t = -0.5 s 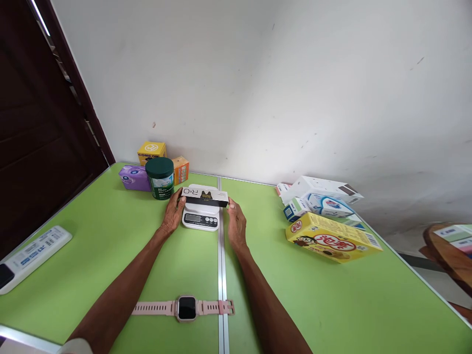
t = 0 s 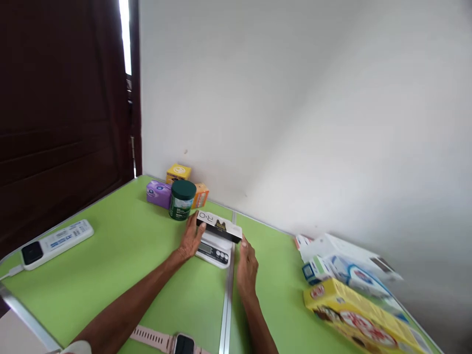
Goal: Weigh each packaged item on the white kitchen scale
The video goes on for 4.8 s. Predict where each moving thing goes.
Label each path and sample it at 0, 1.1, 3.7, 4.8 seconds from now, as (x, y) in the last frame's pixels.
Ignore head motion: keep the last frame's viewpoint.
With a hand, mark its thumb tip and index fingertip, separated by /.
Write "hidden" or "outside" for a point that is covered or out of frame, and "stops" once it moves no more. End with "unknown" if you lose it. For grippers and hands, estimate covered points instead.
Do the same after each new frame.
black and white R&O box: (219, 225) (155, 214) (151, 213) (151, 213)
long yellow snack box: (361, 321) (361, 321) (220, 219) (222, 219)
left hand: (204, 223)/(200, 214) (145, 203)/(136, 201) (205, 219)/(199, 208) (205, 216)/(206, 211)
right hand: (244, 243)/(237, 235) (162, 221)/(165, 219) (242, 239)/(235, 232) (246, 242)/(239, 235)

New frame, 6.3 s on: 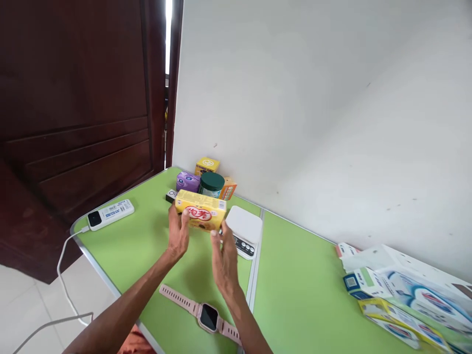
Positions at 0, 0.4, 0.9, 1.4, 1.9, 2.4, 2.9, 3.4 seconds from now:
long yellow snack box: (200, 210) (181, 205) (184, 196) stops
white and blue soap box: (428, 303) (428, 303) (428, 303) (428, 303) (428, 303) (428, 303) (403, 291) (403, 292)
left hand: (184, 208)/(182, 200) (180, 216)/(164, 198) (183, 208)/(169, 190) (199, 209)/(181, 183) (368, 301)/(342, 254) (408, 316)/(367, 259) (386, 301)/(358, 252) (385, 299)/(368, 273)
right hand: (213, 231)/(218, 217) (191, 218)/(192, 209) (191, 211)/(196, 204) (245, 246)/(254, 228) outside outside outside/(466, 341) (431, 311)/(418, 306)

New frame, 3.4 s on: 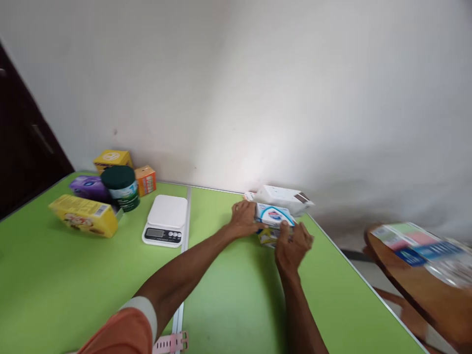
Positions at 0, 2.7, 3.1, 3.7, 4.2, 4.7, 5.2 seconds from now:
white and blue soap box: (274, 215) (168, 209) (168, 209) (171, 209) (169, 210) (60, 187) (94, 183)
left hand: (267, 225)/(258, 211) (154, 211)/(149, 199) (159, 213)/(150, 200) (165, 212)/(160, 196) (166, 222)/(165, 200) (57, 197)/(50, 183) (88, 191)/(91, 177)
right hand: (285, 222)/(282, 220) (190, 214)/(190, 208) (189, 214)/(189, 208) (169, 215)/(181, 195) (170, 215)/(173, 201) (120, 206)/(134, 183) (180, 215)/(189, 207)

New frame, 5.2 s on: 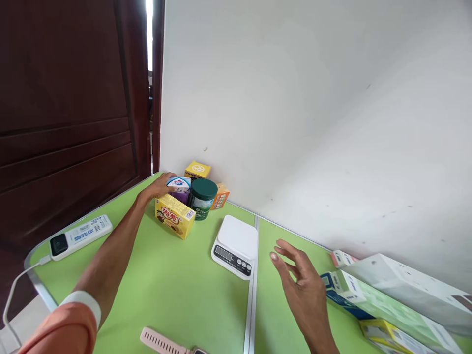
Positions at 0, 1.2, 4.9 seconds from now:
left hand: (175, 190)/(177, 179) outside/(372, 331) (225, 222)/(218, 214)
right hand: (273, 251)/(274, 243) outside unknown

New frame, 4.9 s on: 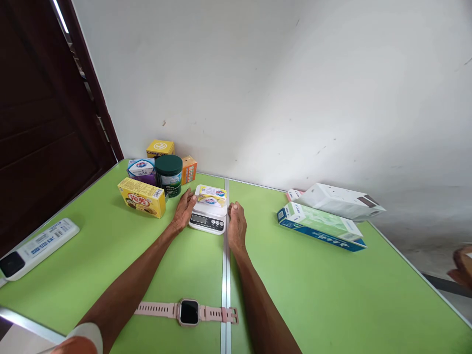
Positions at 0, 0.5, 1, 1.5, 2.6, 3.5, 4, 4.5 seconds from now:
yellow and white soap box: (211, 198) (211, 198) (212, 198) (218, 197) (142, 183) (137, 179) stops
light green and white toothpaste box: (322, 219) (322, 219) (322, 219) (322, 219) (322, 219) (322, 219) (325, 218) (333, 231)
left hand: (196, 193)/(191, 188) (196, 193)/(191, 188) (212, 200)/(200, 178) (215, 202)/(214, 195) (142, 167)/(136, 179) (281, 227)/(276, 209) (317, 232)/(290, 202) (313, 232)/(299, 215)

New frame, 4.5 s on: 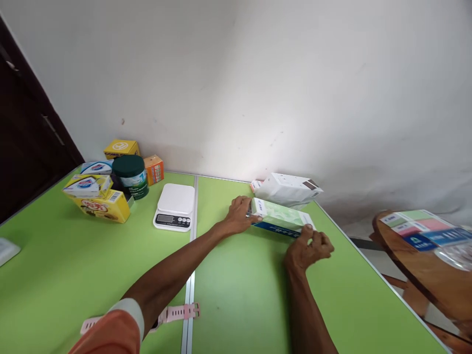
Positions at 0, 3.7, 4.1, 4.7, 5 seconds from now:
light green and white toothpaste box: (282, 214) (184, 200) (184, 200) (152, 210) (99, 231)
left hand: (265, 218)/(256, 203) (160, 194)/(159, 188) (173, 207)/(166, 188) (127, 214)/(120, 194) (60, 222)/(69, 219)
right hand: (310, 224)/(302, 226) (208, 202)/(203, 198) (206, 203)/(202, 196) (177, 220)/(180, 207) (111, 241)/(124, 226)

